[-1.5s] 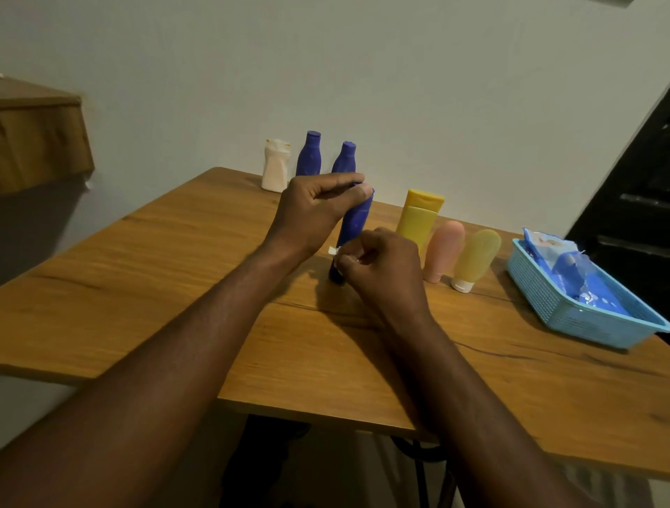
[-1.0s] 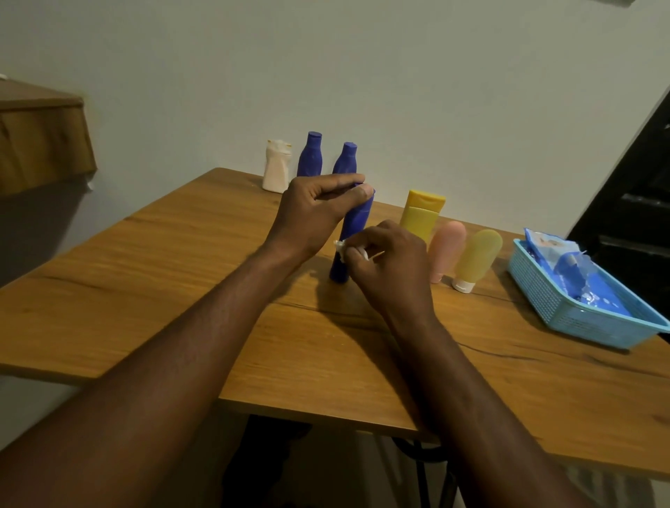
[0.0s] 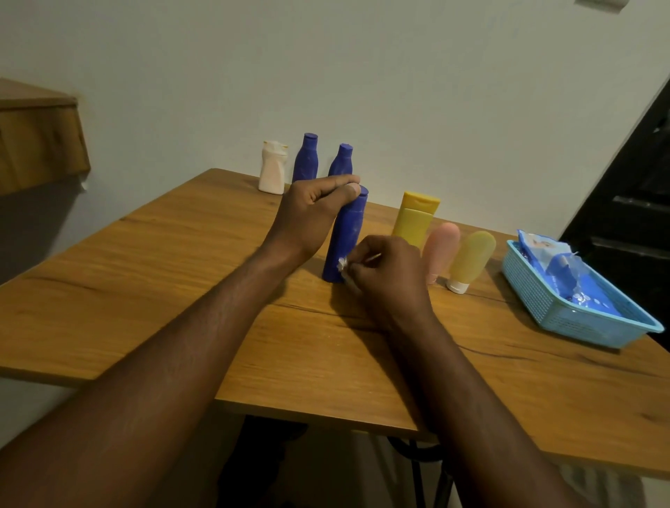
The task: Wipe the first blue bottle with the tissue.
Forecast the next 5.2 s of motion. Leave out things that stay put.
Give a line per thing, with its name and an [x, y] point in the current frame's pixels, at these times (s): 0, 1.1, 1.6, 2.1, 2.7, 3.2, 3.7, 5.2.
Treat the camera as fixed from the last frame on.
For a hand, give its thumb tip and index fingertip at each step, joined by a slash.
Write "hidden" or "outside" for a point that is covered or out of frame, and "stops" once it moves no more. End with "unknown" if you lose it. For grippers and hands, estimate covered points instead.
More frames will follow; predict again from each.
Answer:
small crumpled white tissue: [343, 264] [344, 238] [348, 236] [354, 243] [343, 262] [355, 239] [361, 234] [359, 203]
right hand: [343, 262]/[346, 259] [347, 241]/[348, 234] [352, 237]/[354, 228] [354, 243]/[357, 234] [345, 257]/[347, 254] [358, 237]/[361, 236] [362, 228]/[364, 227] [367, 213]/[368, 201]

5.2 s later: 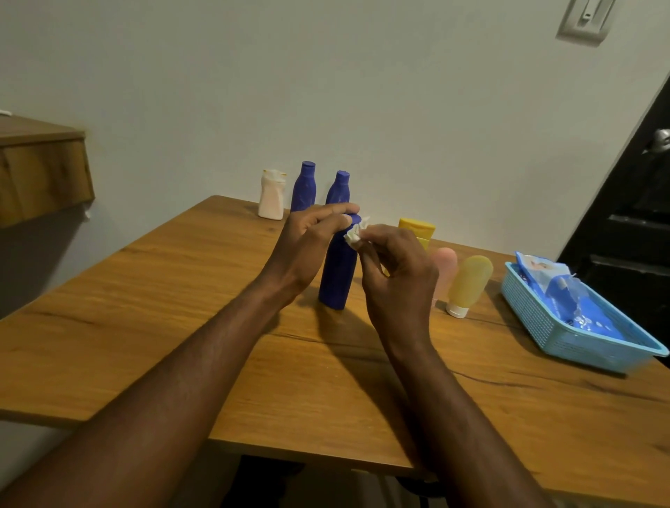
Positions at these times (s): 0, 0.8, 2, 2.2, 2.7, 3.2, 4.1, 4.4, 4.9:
left hand: [343, 216]/[359, 208] [345, 217]/[356, 207] [349, 218]/[357, 211] [348, 219]/[353, 210] [346, 217]/[356, 210] [351, 218]/[354, 207] [356, 219]/[352, 207] stops
right hand: [362, 243]/[364, 230] [364, 247]/[364, 241] [360, 243]/[362, 231] [356, 251]/[358, 241] [362, 248]/[363, 237] [361, 247]/[362, 237] [368, 232]/[369, 227] [366, 242]/[369, 232] [355, 252]/[356, 243]

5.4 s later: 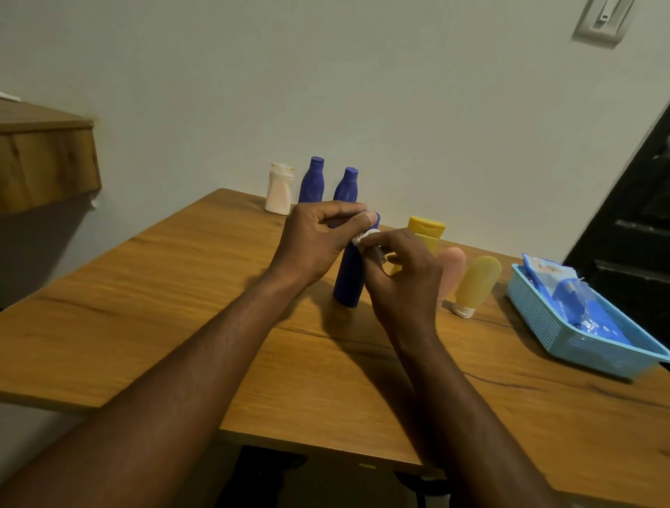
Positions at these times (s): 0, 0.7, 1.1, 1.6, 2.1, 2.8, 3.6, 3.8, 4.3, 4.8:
small crumpled white tissue: [362, 237] [362, 238] [365, 238] [369, 249] [360, 241] [380, 238] [377, 238] [380, 233] [373, 241] [366, 281]
left hand: [368, 216]/[362, 203] [366, 217]/[361, 204] [368, 216]/[364, 204] [367, 214]/[368, 204] [365, 214]/[372, 209] [366, 215]/[371, 209] [368, 212]/[374, 207] [369, 214]/[375, 207] [361, 210]/[369, 204] [371, 217]/[370, 206]
right hand: [367, 247]/[365, 239] [367, 249]/[365, 241] [373, 246]/[371, 236] [363, 246]/[362, 235] [366, 246]/[366, 231] [384, 239]/[387, 225] [384, 238]/[389, 224] [388, 238]/[391, 220] [384, 245]/[381, 230] [366, 281]/[364, 277]

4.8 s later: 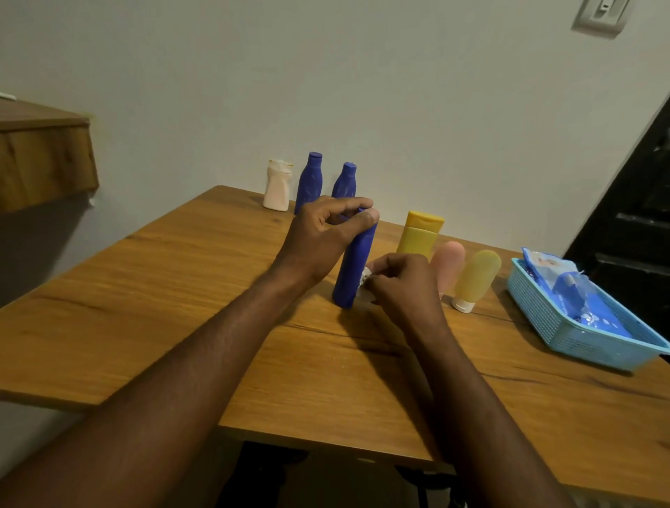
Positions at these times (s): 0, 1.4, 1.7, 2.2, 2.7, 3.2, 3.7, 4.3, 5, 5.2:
small crumpled white tissue: [365, 277] [372, 259] [375, 248] [361, 290] [332, 293] [363, 277] [377, 250] [378, 249] [380, 234] [378, 272]
left hand: [370, 212]/[368, 201] [368, 212]/[366, 198] [360, 210]/[366, 196] [357, 208]/[369, 202] [363, 207]/[369, 200] [360, 208]/[366, 201] [358, 207]/[366, 200] [357, 208]/[366, 201] [365, 210]/[368, 199] [365, 214]/[369, 199]
right hand: [365, 276]/[363, 272] [371, 264]/[372, 255] [379, 248]/[382, 239] [360, 285]/[366, 281] [336, 295]/[348, 291] [363, 277]/[372, 276] [382, 249]/[390, 252] [385, 247]/[381, 232] [389, 235]/[389, 219] [374, 264]/[365, 258]

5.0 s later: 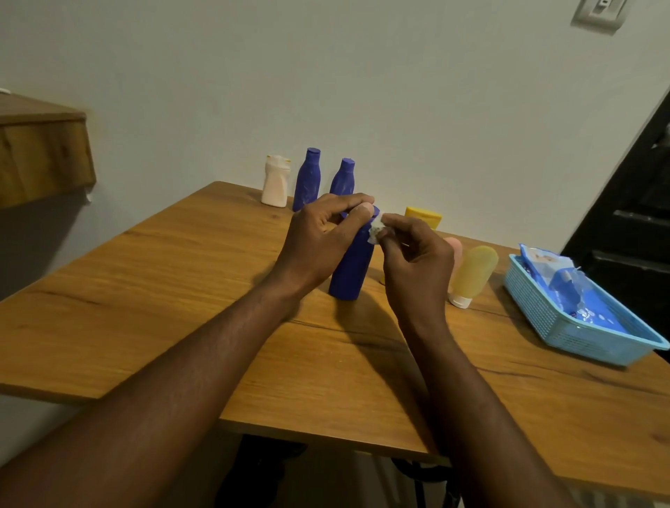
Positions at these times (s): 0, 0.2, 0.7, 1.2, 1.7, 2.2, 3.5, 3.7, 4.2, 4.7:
small crumpled white tissue: [377, 229] [375, 268] [378, 246] [370, 289] [363, 299] [373, 251] [366, 278] [366, 273] [364, 275] [369, 261]
left hand: [362, 206]/[366, 195] [363, 209]/[367, 195] [372, 214]/[371, 199] [373, 215]/[364, 198] [376, 216]/[362, 199] [374, 213]/[364, 196] [376, 214]/[370, 200] [372, 212]/[368, 199] [358, 208]/[364, 198] [350, 208]/[365, 201]
right hand: [386, 230]/[386, 214] [372, 260]/[362, 254] [385, 254]/[373, 241] [374, 270]/[370, 272] [363, 284]/[365, 279] [381, 245]/[384, 240] [365, 282]/[370, 258] [366, 273]/[372, 252] [363, 271]/[371, 248] [371, 256]/[370, 246]

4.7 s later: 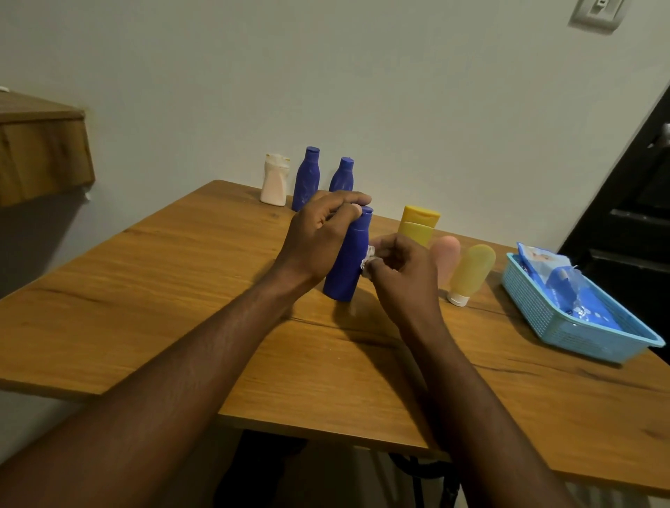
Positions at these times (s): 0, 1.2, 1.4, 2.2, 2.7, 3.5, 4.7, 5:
small crumpled white tissue: [368, 259] [384, 223] [383, 222] [387, 230] [383, 233] [390, 237] [377, 235] [374, 261]
left hand: [349, 206]/[365, 199] [367, 214]/[365, 196] [368, 214]/[366, 196] [365, 214]/[361, 192] [362, 213]/[360, 196] [379, 221]/[365, 202] [367, 212]/[360, 187] [361, 211]/[363, 197]
right hand: [370, 255]/[369, 244] [379, 251]/[383, 209] [370, 253]/[374, 203] [371, 250]/[383, 207] [370, 239]/[393, 205] [388, 231]/[396, 218] [381, 233]/[380, 229] [375, 257]/[375, 252]

